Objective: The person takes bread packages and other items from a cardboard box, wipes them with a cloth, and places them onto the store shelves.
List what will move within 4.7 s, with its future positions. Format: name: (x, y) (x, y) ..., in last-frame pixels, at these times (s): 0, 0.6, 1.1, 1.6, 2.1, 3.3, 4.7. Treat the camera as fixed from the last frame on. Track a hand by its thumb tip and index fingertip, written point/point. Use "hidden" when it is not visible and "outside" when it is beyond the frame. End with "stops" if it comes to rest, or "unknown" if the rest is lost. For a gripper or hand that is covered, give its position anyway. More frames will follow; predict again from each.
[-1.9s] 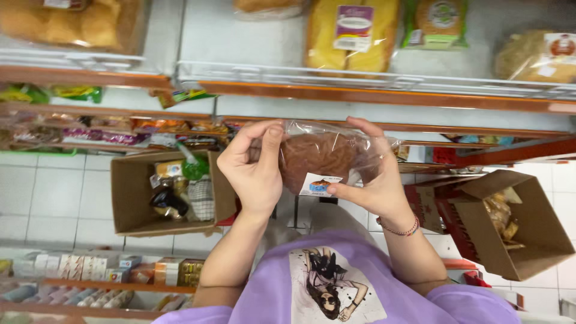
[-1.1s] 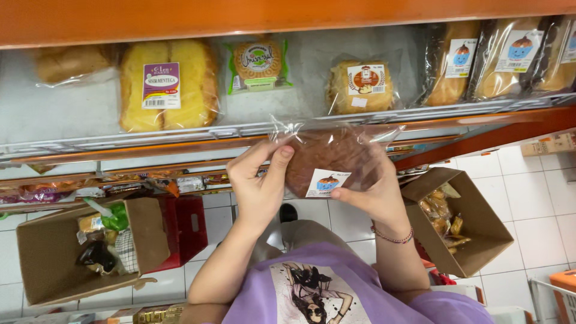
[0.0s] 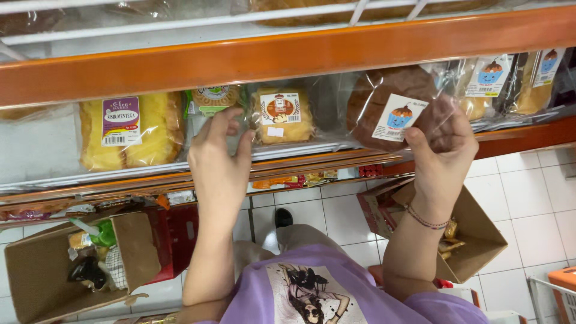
round chocolate bun in clear wrapper: (392, 108) (361, 101) (351, 100) (342, 97) hidden hidden hidden
small yellow bun with red-and-white label: (283, 114) (270, 113) (270, 113) (270, 113) (270, 113) hidden hidden
oblong golden bread in wrapper: (79, 240) (79, 240) (79, 240) (79, 240) (79, 240) (74, 235) (99, 240)
left hand: (249, 133)/(238, 112) (334, 137)/(326, 95) (333, 132)/(328, 100) (286, 174)/(281, 156) (115, 275)/(98, 272) (58, 246)/(64, 248) (103, 257)/(100, 246)
right hand: (407, 126)/(437, 96) (386, 125)/(415, 83) (386, 120)/(395, 101) (359, 136)/(375, 126) (119, 264)/(104, 259) (96, 247)/(93, 245) (87, 250)/(89, 237)

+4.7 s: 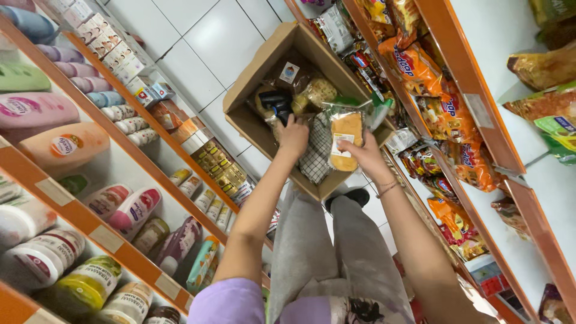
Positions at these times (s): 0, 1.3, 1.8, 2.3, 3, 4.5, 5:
oblong golden bread in wrapper: (346, 140) (379, 178) (382, 180) (400, 229) (402, 191) (405, 191) (385, 196)
olive green cloth: (281, 129) (367, 211) (431, 298) (320, 219) outside (291, 143) (291, 143)
checkered cloth: (316, 153) hidden hidden hidden hidden (335, 144) (376, 198)
left hand: (303, 133)/(308, 119) (407, 265)/(392, 221) outside/(442, 304) (291, 252)/(314, 225) outside (325, 160)/(337, 144) (367, 233)/(367, 191)
right hand: (340, 143)/(344, 127) (400, 209)/(367, 179) (424, 249)/(392, 204) (466, 249)/(399, 210) (430, 282)/(399, 228) (432, 194)/(411, 178) (407, 198)/(399, 173)

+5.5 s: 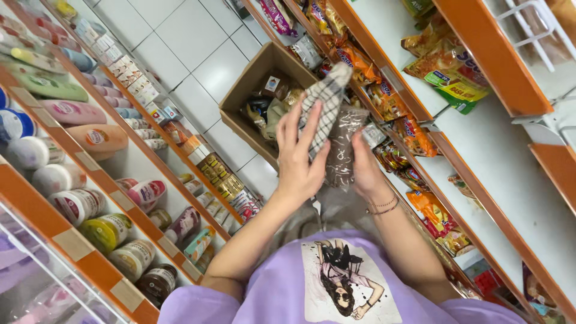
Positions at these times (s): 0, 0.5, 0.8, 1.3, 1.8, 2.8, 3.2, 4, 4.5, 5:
oblong golden bread in wrapper: (345, 146) (358, 132) (329, 108) (337, 160) (348, 145) (337, 113) (328, 95) (325, 80) (348, 99) (369, 117)
checkered cloth: (322, 108) (306, 168) (313, 158) (310, 112) (329, 87) (299, 105) (299, 105) (299, 105) hidden hidden
black barcode scanner: (258, 108) (258, 108) (258, 108) (258, 108) (258, 108) (280, 99) (271, 92) (308, 127) (302, 107) (300, 120)
left hand: (332, 150)/(327, 113) (308, 180)/(290, 141) (330, 187)/(308, 159) (334, 164)/(328, 129) (332, 118)/(330, 92) (290, 103)/(285, 109) (260, 89)/(273, 89) (316, 149)/(309, 133) (309, 125)/(294, 110) (329, 139)/(334, 128)
right hand: (358, 133)/(339, 123) (384, 139)/(342, 113) (343, 135)/(349, 103) (357, 137)/(329, 135) (370, 141)/(347, 138) (346, 109)/(341, 100) (339, 96)/(334, 85) (337, 92)/(334, 78) (357, 106)/(359, 93) (363, 135)/(367, 118)

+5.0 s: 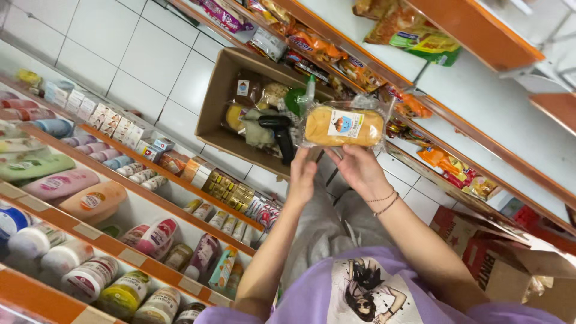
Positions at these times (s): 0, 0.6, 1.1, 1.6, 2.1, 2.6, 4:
oblong golden bread in wrapper: (345, 126) (565, 290) outside outside outside outside outside
left hand: (312, 160)/(314, 144) (526, 259)/(513, 239) outside outside outside outside outside
right hand: (345, 147)/(344, 127) (537, 311)/(534, 252) outside outside outside outside outside

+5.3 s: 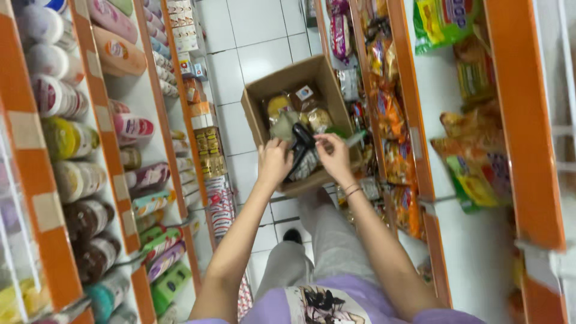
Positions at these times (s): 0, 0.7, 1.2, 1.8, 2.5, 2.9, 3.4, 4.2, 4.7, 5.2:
round chocolate bun in clear wrapper: (305, 95) (307, 97) (308, 89) (370, 227) outside outside outside outside outside outside
left hand: (291, 154)/(289, 146) (313, 114)/(297, 115) (298, 108)/(288, 96) (330, 256)/(328, 202) outside outside outside outside outside outside
right hand: (318, 142)/(316, 137) (315, 129)/(312, 125) (327, 102)/(333, 91) (353, 231)/(375, 183) outside outside outside outside outside outside

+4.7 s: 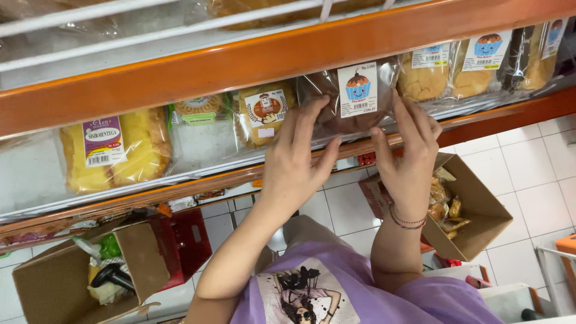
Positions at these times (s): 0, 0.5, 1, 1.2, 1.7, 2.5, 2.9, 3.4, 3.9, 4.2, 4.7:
yellow bread package with purple label: (95, 277) (95, 277) (95, 277) (95, 277) (95, 277) (95, 277) (95, 277) (95, 277) (94, 260) (59, 272) (42, 261)
left hand: (336, 138)/(322, 98) (331, 139)/(319, 99) (334, 130)/(324, 92) (330, 140)/(331, 109) (319, 141)/(322, 113) (112, 278)/(85, 280) outside (68, 285)/(82, 290) (91, 274)/(96, 280) (60, 282)/(53, 288) (19, 307)/(24, 294)
right hand: (374, 129)/(395, 96) (369, 127)/(391, 107) (376, 122)/(383, 107) (383, 125)/(390, 115) (378, 130)/(388, 119) (96, 293)/(80, 285) (24, 311)/(10, 309) (75, 275)/(71, 273) (83, 269)/(81, 267) (83, 264)/(80, 262) (46, 258)/(50, 247)

